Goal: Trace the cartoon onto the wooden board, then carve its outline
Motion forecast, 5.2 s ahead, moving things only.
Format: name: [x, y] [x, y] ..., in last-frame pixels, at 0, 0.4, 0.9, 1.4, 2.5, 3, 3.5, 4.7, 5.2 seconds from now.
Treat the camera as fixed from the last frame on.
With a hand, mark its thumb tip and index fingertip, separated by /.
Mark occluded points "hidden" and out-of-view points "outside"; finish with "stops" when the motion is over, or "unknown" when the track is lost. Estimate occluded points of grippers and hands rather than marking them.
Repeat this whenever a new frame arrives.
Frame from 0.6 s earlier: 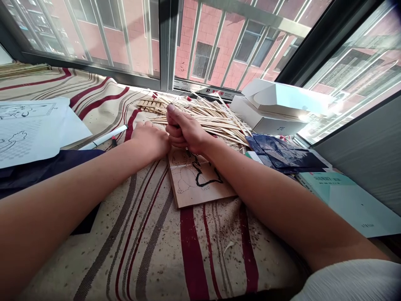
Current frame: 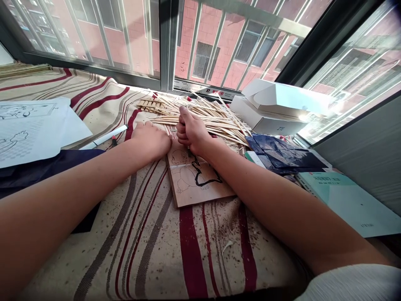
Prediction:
slim metal carving knife: [186, 132] [186, 128] [195, 128] [188, 131] [184, 132] [185, 135] [187, 133] [186, 131] [184, 132]
left hand: [163, 142]/[159, 148] [169, 144]/[166, 149] [166, 141]/[162, 147] [164, 137]/[161, 139] [179, 209]/[160, 189] [183, 205]/[165, 186] [183, 203]/[167, 183] [182, 206]/[163, 186] [183, 208]/[164, 186]
right hand: [177, 100]/[185, 121] [178, 88]/[186, 118] [181, 89]/[191, 113] [172, 97]/[182, 116] [164, 103]/[175, 117] [166, 110]/[170, 119] [170, 109]/[177, 118] [169, 97]/[180, 117] [164, 100]/[177, 117]

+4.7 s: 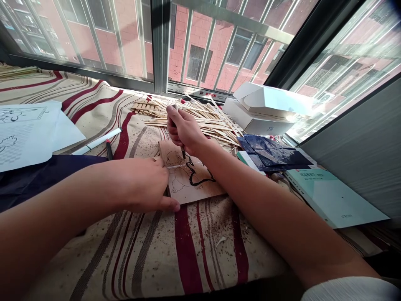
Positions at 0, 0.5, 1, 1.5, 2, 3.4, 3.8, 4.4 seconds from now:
right hand: [162, 100]/[174, 120] [158, 103]/[170, 119] [151, 112]/[164, 122] [160, 109]/[172, 124] [162, 107]/[173, 126] [163, 106]/[171, 120] unknown

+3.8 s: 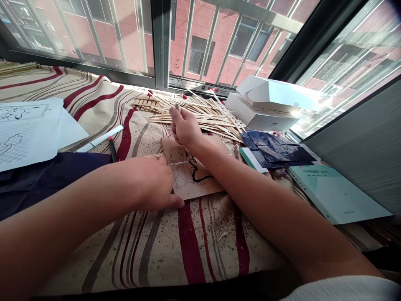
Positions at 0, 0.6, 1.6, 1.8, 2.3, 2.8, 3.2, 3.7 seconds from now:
slim metal carving knife: [180, 131] [180, 132] [183, 131] [188, 125] [182, 130] stops

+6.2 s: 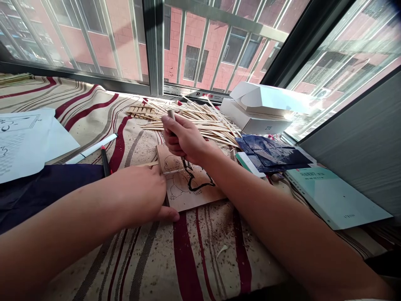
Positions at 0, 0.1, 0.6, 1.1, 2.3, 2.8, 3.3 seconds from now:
left hand: [176, 214]/[160, 188] [176, 213]/[159, 189] [175, 213]/[160, 187] [176, 213]/[158, 190] [178, 208]/[156, 197] [177, 212]/[157, 197] [179, 212]/[160, 196]
right hand: [157, 114]/[172, 126] [153, 122]/[168, 131] [157, 120]/[169, 130] [161, 113]/[170, 125] [151, 122]/[161, 128] unknown

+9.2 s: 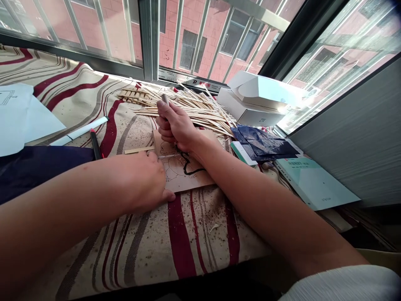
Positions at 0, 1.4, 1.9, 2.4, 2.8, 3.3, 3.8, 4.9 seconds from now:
slim metal carving knife: [174, 125] hidden [168, 126] [170, 127] [169, 126] [166, 128] [170, 125] [187, 147]

